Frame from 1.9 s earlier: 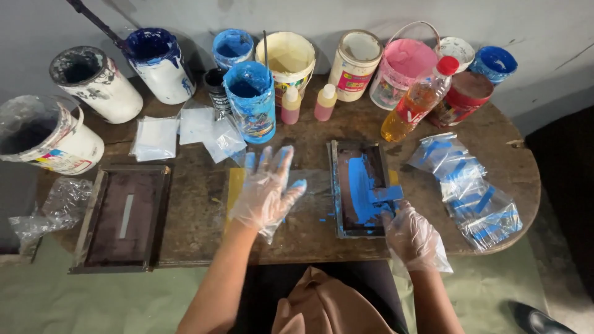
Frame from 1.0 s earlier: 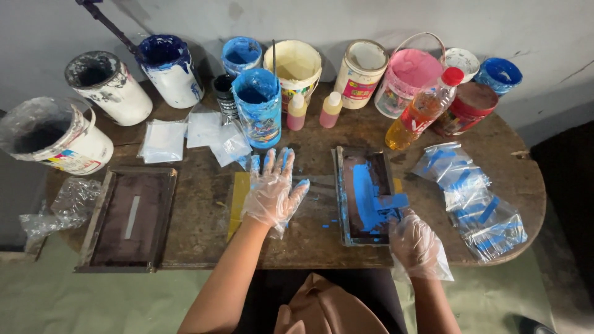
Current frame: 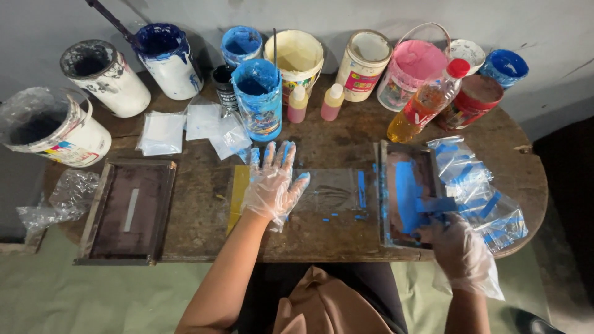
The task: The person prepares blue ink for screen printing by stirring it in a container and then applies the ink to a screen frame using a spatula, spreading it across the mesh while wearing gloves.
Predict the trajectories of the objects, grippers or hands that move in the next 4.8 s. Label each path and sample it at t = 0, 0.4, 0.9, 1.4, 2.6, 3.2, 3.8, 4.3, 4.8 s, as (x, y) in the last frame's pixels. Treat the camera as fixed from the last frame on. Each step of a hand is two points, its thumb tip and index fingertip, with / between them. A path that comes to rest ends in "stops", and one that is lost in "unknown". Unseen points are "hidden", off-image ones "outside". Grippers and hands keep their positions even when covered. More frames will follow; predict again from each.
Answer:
wooden screen frame with blue ink: (409, 196) (411, 196) (359, 186) (326, 186) (323, 187) (322, 187) (327, 187) stops
small flat ink spatula: (437, 205) (440, 206) (388, 192) (351, 188) (347, 190) (347, 189) (352, 188) stops
left hand: (306, 177)/(293, 144) (298, 170)/(287, 142) (304, 175)/(291, 144) (301, 172)/(287, 140) (272, 184)/(261, 149) (280, 205)/(287, 181) (272, 217)/(273, 190) (308, 236)/(312, 205) (311, 241)/(323, 214)
right hand: (442, 218)/(435, 227) (441, 221)/(442, 230) (390, 213)/(401, 212) (350, 204)/(361, 197) (350, 207)/(362, 196) (348, 207)/(364, 195) (345, 204)/(364, 210) (386, 187)/(401, 179) (368, 173)/(366, 152)

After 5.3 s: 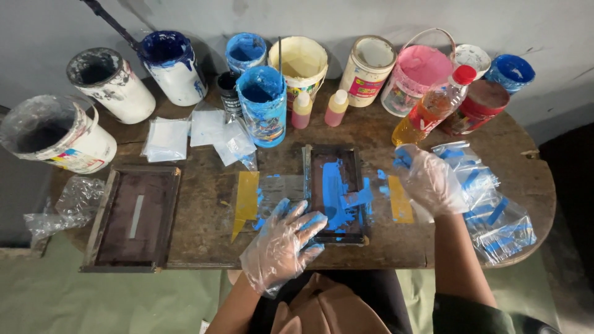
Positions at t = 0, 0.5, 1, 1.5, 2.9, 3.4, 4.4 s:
tall light-blue ink container: (263, 106) (263, 106) (257, 105) (278, 136) (279, 138) (283, 136) (283, 122)
long blue-coated stirring stick: (280, 67) (280, 67) (271, 90) (296, 130) (302, 152) (313, 143) (343, 127)
left hand: (320, 248)/(326, 218) (280, 126)/(202, 67) (280, 113)/(218, 66) (287, 141)/(263, 116) (290, 148)/(276, 123) (304, 147)/(286, 121) (303, 132)/(272, 95)
right hand: (395, 164)/(398, 152) (313, 83)/(321, 73) (269, 102)/(281, 88) (294, 133)/(296, 132) (315, 158)/(317, 160) (315, 148)/(322, 141) (402, 135)/(396, 136)

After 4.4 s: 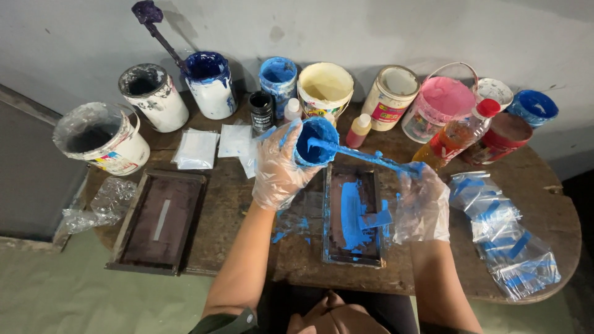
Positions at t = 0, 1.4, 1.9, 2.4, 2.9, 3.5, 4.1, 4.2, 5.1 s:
tall light-blue ink container: (310, 148) (315, 143) (310, 130) (301, 123) stops
long blue-coated stirring stick: (366, 157) (373, 154) (388, 142) (424, 185) (415, 202) (416, 220) (410, 222) (409, 224) (423, 210)
left hand: (328, 159)/(302, 123) (329, 157)/(303, 117) (326, 146)/(299, 95) (305, 135)/(284, 83) (282, 115)/(270, 80) (242, 111)/(238, 89) (287, 182)/(290, 158) (293, 194)/(295, 173) (296, 218)/(299, 203)
right hand: (424, 169)/(418, 169) (429, 170)/(423, 169) (439, 166)/(437, 163) (483, 199)/(478, 201) (471, 209)/(471, 211) (454, 224)/(438, 217) (442, 241)/(435, 237) (440, 232)/(433, 226) (473, 216)/(465, 225)

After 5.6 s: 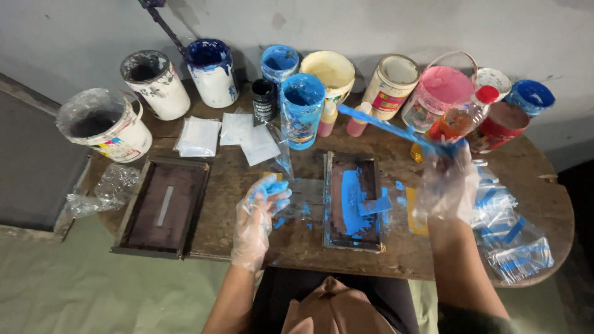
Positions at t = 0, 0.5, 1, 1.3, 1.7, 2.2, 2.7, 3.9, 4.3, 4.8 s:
small flat ink spatula: (375, 206) (375, 206) (375, 206) (375, 206) (375, 206) (375, 208) (373, 211) (363, 205) (365, 199) (358, 184)
long blue-coated stirring stick: (399, 131) (335, 92) (330, 90) (320, 77) stops
left hand: (258, 190)/(273, 178) (296, 205)/(294, 199) (302, 207)/(303, 202) (308, 212)/(310, 200) (311, 215)/(314, 200) (328, 259)/(331, 222) (327, 253)/(337, 221) (329, 249)/(332, 211) (330, 251)/(334, 211) (327, 254)/(333, 211)
right hand: (460, 147)/(453, 152) (356, 72)/(351, 81) (369, 80)/(368, 75) (394, 105)/(372, 96) (427, 179)/(415, 175) (377, 213)/(396, 208) (375, 217)/(384, 212) (365, 215)/(367, 207) (369, 210)/(365, 196) (361, 199)/(362, 190)

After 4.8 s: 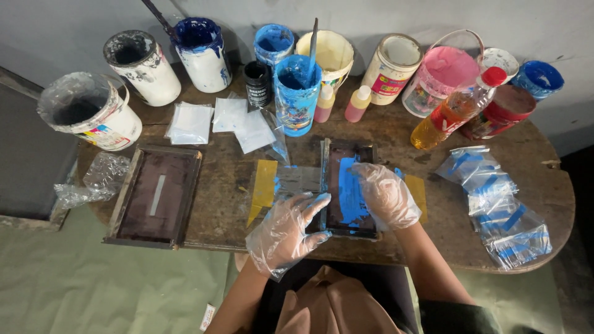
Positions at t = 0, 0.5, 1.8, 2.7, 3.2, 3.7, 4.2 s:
small flat ink spatula: (355, 168) (361, 209) (356, 173) (357, 198) (358, 208) (362, 211) (375, 190)
left hand: (322, 239)/(328, 196) (322, 241)/(327, 196) (321, 241)/(317, 187) (324, 237)/(329, 192) stops
right hand: (358, 183)/(359, 174) (373, 223)/(364, 211) (365, 177)/(353, 173) (355, 204)/(355, 203) (363, 219)/(361, 206) (367, 217)/(363, 208) (384, 188)/(385, 179)

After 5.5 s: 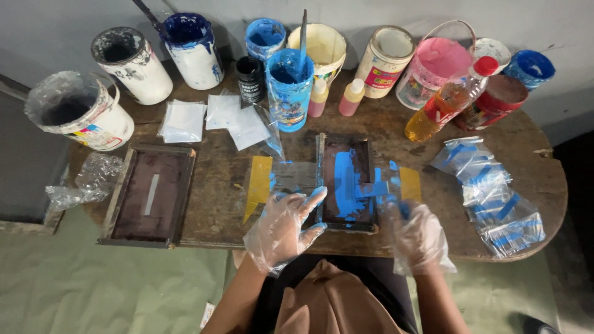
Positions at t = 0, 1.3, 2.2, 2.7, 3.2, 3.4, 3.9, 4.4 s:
small flat ink spatula: (373, 189) (373, 189) (373, 189) (373, 189) (373, 189) (373, 189) (365, 189) (353, 166)
clear plastic bag with blue smear: (269, 133) (261, 132) (196, 136) (169, 158) stops
left hand: (319, 231)/(325, 189) (261, 135)/(203, 109) (176, 118)/(124, 73) (93, 136)/(90, 116) (93, 171)/(76, 140) (156, 166)/(123, 138) (321, 237)/(318, 211) (318, 234)/(316, 213)
right hand: (380, 206)/(391, 211) (362, 211)/(383, 221) (361, 212)/(378, 216) (361, 207)/(377, 215) (367, 201)/(384, 221) (365, 203)/(380, 210) (367, 184)/(386, 175) (359, 169)/(355, 160)

